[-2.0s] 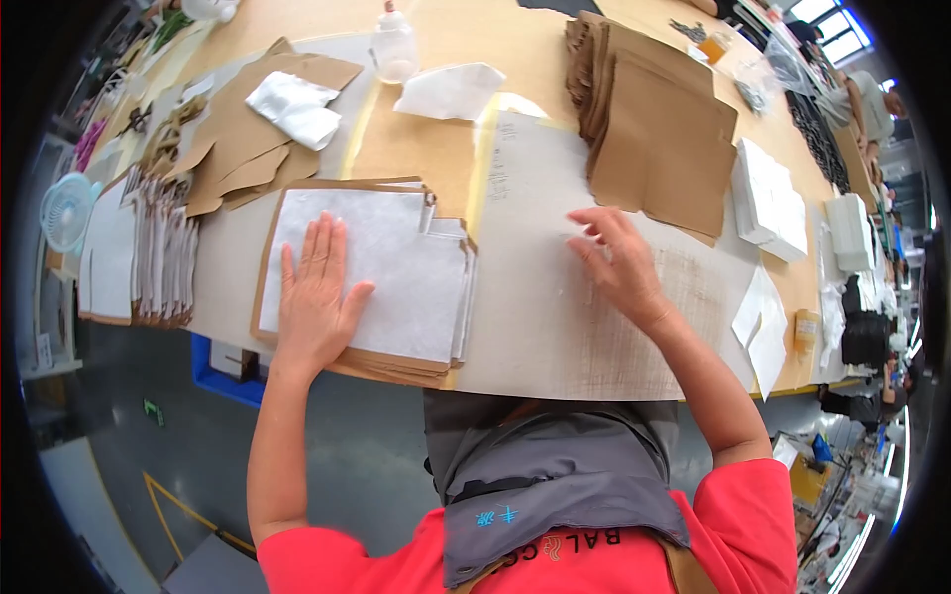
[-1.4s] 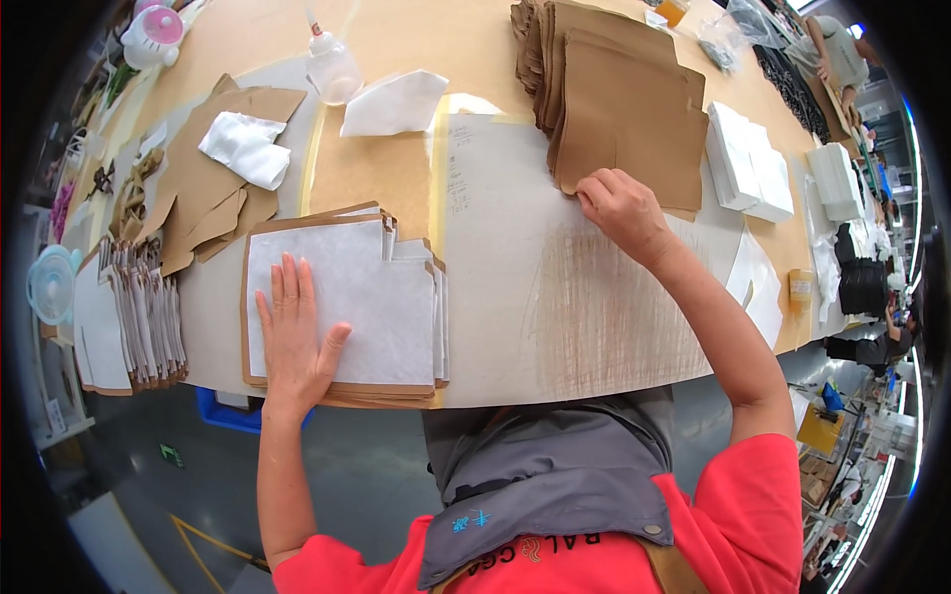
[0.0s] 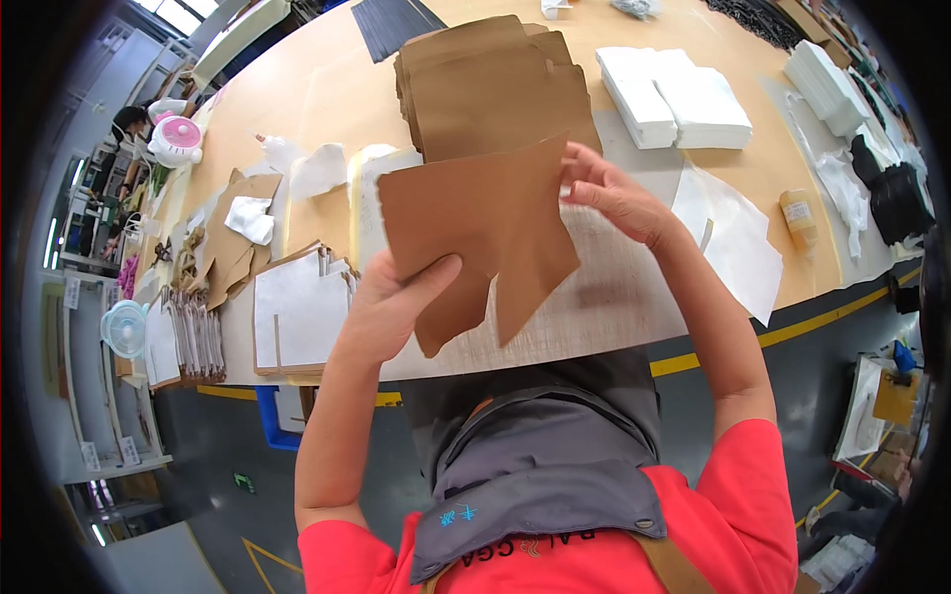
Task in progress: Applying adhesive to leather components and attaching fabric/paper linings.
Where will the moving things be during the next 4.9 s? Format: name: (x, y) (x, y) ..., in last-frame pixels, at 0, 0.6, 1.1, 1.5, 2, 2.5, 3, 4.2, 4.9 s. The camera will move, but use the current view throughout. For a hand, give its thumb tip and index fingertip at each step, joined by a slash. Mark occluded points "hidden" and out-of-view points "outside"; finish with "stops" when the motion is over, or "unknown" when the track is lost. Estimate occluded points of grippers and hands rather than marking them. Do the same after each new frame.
brown leather panel: (483, 230) (540, 281) stops
amber glue squeeze bottle: (798, 218) (798, 218) (798, 218) (806, 218) (793, 212) (543, 224) (526, 242) (658, 231) (681, 262)
left hand: (449, 261)/(465, 239) (471, 279)/(452, 233) (474, 288)/(462, 239) (559, 313)/(547, 248) (552, 404)/(556, 336) (479, 334)/(468, 309) (486, 336)/(473, 309) (471, 337)/(464, 315) (466, 336)/(462, 314)
right hand: (568, 190)/(549, 146) (611, 255)/(618, 240) (689, 216)/(709, 180) (792, 205)/(804, 208) (828, 224)/(789, 184) (526, 279)/(579, 175) (509, 301)/(533, 205) (629, 270)/(692, 200) (658, 294)/(718, 228)

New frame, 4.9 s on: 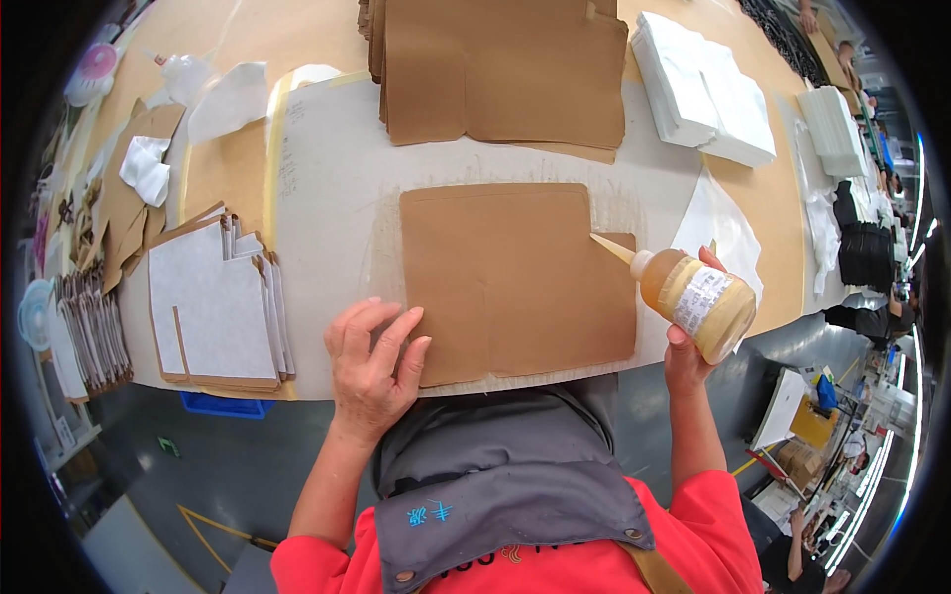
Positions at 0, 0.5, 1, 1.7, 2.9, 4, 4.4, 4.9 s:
amber glue squeeze bottle: (691, 298) (723, 301) (722, 354) (714, 392) (634, 368) (615, 322) (623, 359) (651, 401)
right hand: (666, 337)/(733, 269) (711, 327)/(755, 281) (712, 380)/(751, 322) (712, 415)/(740, 368) (682, 370)/(642, 328) (610, 359)/(669, 268) (619, 396)/(674, 298) (637, 450)/(692, 339)

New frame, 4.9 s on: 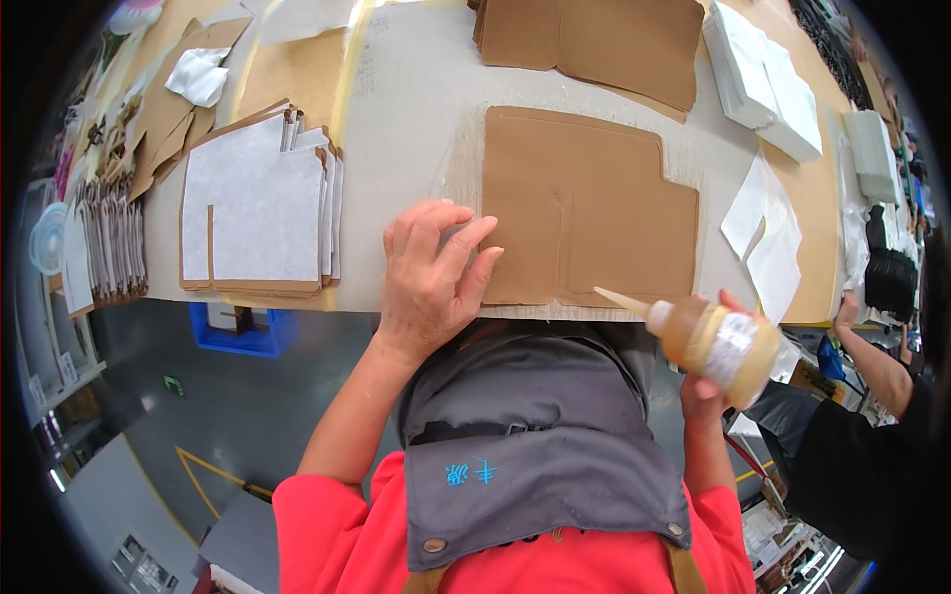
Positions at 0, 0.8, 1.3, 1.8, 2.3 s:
amber glue squeeze bottle: (713, 346) (696, 252) (684, 299) (646, 280) (658, 128)
left hand: (486, 250)/(487, 224) (490, 253)/(491, 227) (485, 250)/(486, 223) (473, 234)/(473, 209) (468, 241)/(470, 218)
right hand: (693, 399)/(746, 299) (704, 277)/(717, 212) (685, 341)/(704, 256) (648, 322)/(662, 231) (665, 129)/(651, 102)

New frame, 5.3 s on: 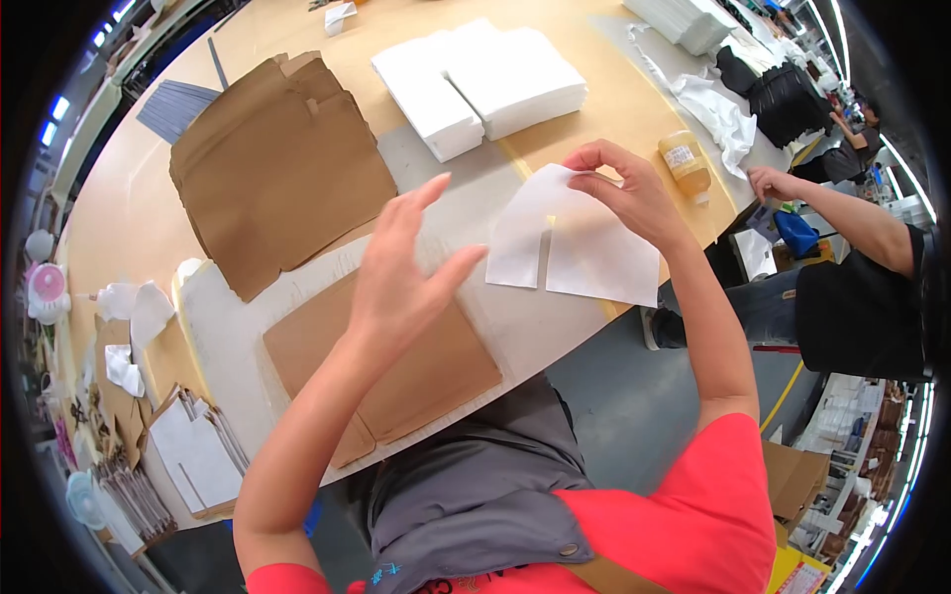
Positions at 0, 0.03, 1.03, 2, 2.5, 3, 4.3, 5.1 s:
white slotted lining sheet: (580, 241) (581, 241) (403, 337) (388, 353) (390, 353) stops
left hand: (470, 252)/(442, 185) (490, 244)/(459, 171) (280, 363)/(322, 330) (288, 359)/(333, 338) (291, 357)/(337, 340) (293, 355)/(338, 342) (321, 391)/(361, 384) (339, 420)/(374, 419)
right hand: (574, 181)/(576, 173) (578, 182)/(579, 175) (490, 345)/(479, 334) (455, 322)/(454, 298) (455, 320)/(457, 296) stops

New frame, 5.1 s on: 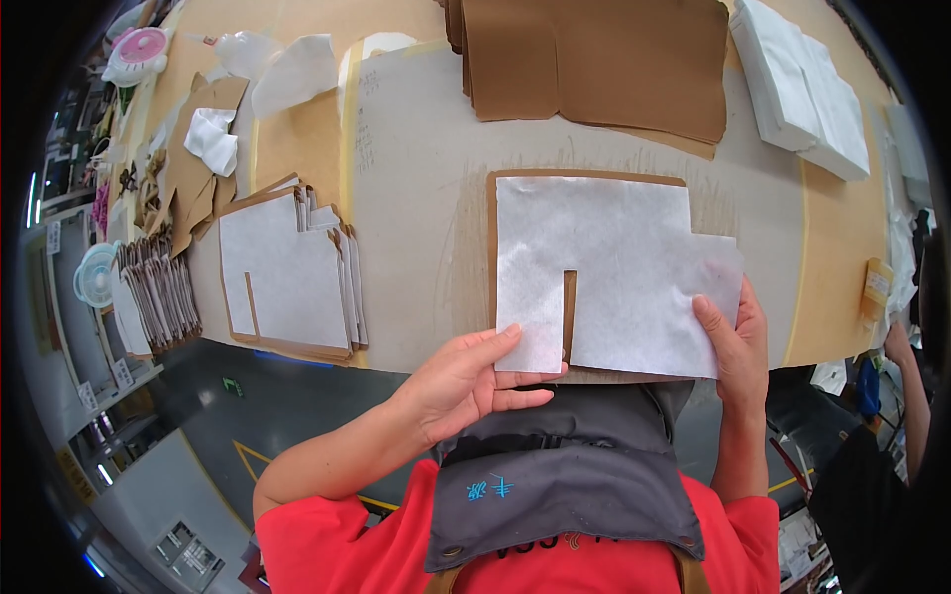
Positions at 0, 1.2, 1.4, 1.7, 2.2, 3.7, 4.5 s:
left hand: (516, 323)/(544, 334) (482, 362)/(535, 348) (473, 366)/(530, 355) (496, 356)/(558, 343) (641, 307)/(681, 279) (478, 347)/(530, 329) (482, 361)/(533, 345)
right hand: (699, 296)/(700, 263) (699, 298)/(703, 267) (697, 297)/(702, 267) (700, 302)/(711, 265) (695, 315)/(723, 270) (635, 383)/(638, 349) (641, 383)/(642, 353)

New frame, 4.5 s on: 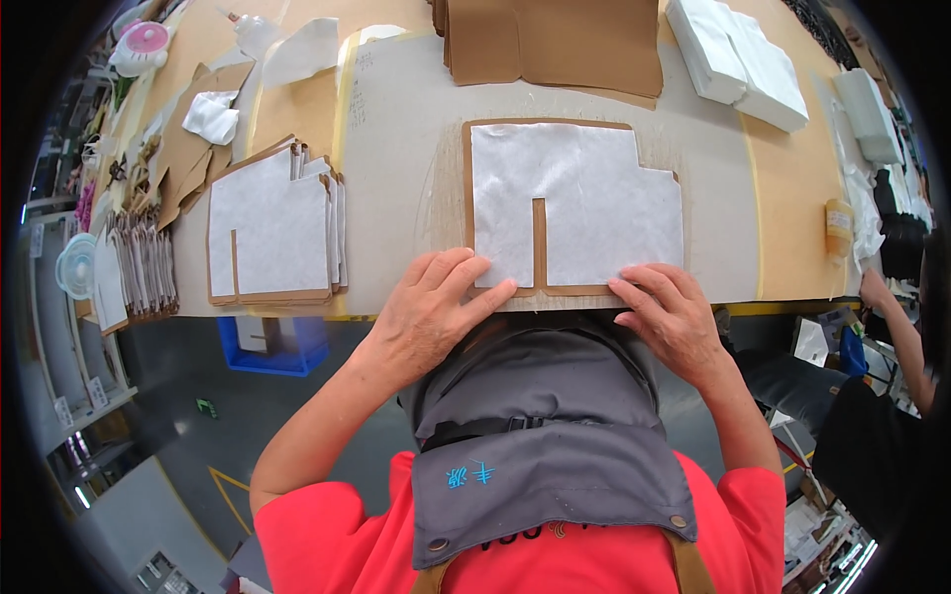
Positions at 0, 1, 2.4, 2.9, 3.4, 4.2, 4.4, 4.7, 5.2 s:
brown leather panel: (569, 209) (569, 209) (569, 209) (569, 209) (569, 209) (398, 205) (274, 233) stops
white slotted lining sheet: (572, 206) (572, 206) (572, 206) (572, 206) (572, 206) (399, 202) (277, 230) stops
left hand: (461, 306)/(510, 283) (541, 194)/(545, 143) (657, 392)/(696, 333) (538, 254)/(516, 182) (597, 188)/(580, 127) (307, 251)/(302, 220) (198, 257)/(201, 235) (209, 245)/(193, 228) (243, 207)/(239, 189)
right hand: (621, 322)/(617, 284) (536, 215)/(557, 140) (605, 130)/(620, 120) (607, 121)/(615, 116) (609, 132)/(618, 129) (446, 111)/(457, 112) (283, 157)/(301, 158) (391, 107)/(397, 89) (513, 84)/(509, 85)

